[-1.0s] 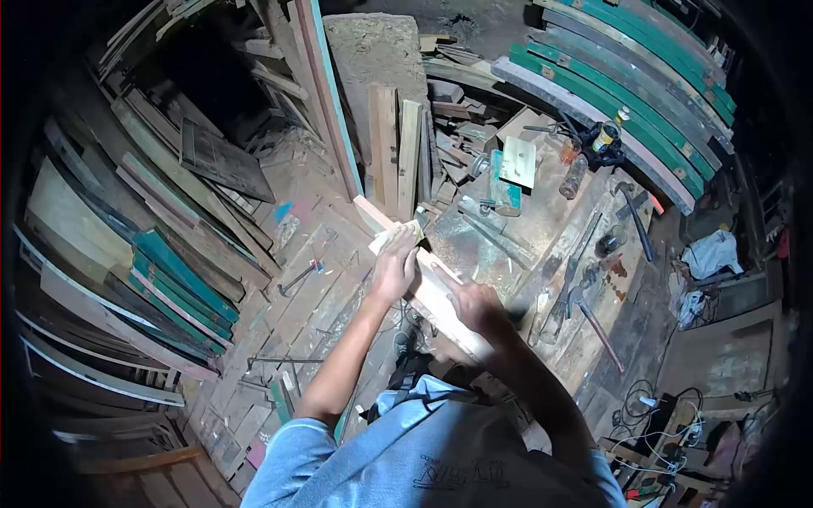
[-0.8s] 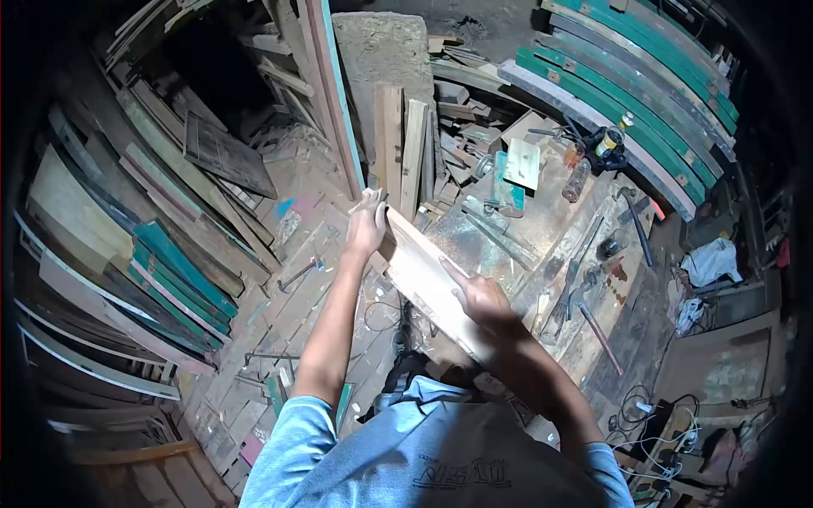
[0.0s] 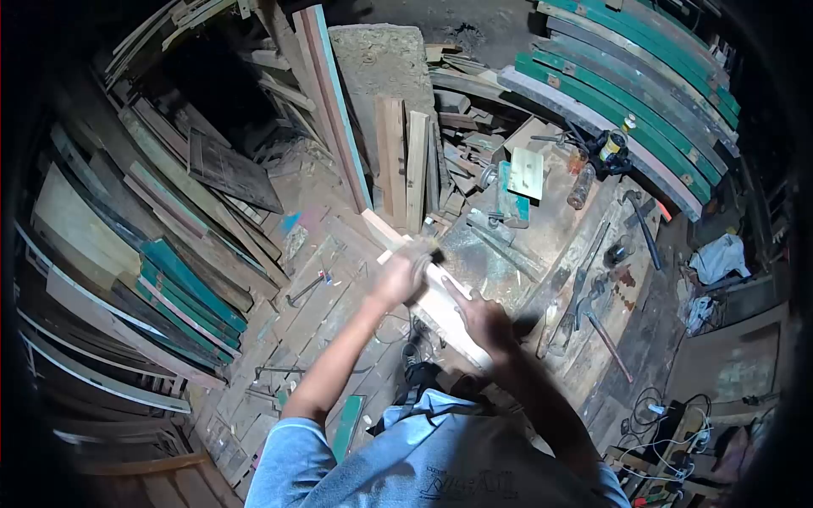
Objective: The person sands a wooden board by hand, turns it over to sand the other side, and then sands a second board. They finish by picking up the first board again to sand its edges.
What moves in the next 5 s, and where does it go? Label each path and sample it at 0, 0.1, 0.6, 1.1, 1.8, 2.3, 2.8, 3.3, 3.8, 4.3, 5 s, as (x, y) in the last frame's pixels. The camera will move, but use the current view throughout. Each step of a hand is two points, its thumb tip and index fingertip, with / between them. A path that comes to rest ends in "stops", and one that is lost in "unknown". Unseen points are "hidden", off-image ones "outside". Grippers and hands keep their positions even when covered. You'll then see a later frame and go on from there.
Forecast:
yellowish sanding block: (412, 253) (381, 223) (380, 224) (409, 244) (399, 237) (371, 218) (376, 218) (386, 219) (398, 230) (437, 258) (406, 246)
left hand: (425, 261)/(431, 248) (396, 229)/(400, 216) (395, 232)/(396, 219) (417, 260)/(421, 245) (410, 251)/(412, 237) (384, 225)/(384, 212) (392, 227)/(393, 217) (399, 225)/(400, 219) (409, 243)/(410, 231) (438, 272)/(445, 258) (412, 254)/(416, 249)
right hand: (466, 310)/(449, 284) (467, 310)/(449, 281) (457, 307)/(471, 300) (458, 308)/(475, 308) stops

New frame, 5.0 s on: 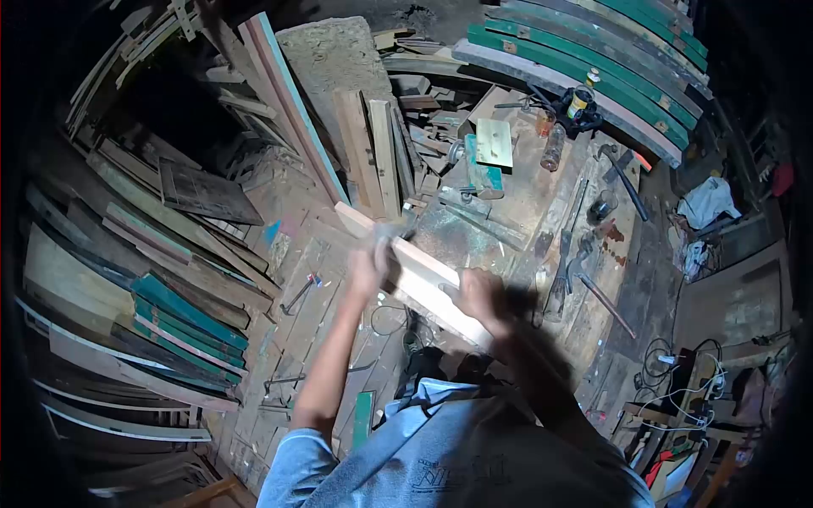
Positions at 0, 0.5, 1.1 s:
yellowish sanding block: (379, 236) (391, 238) (360, 220)
left hand: (386, 243)/(390, 237) (400, 250)/(405, 233) (368, 234)/(372, 220)

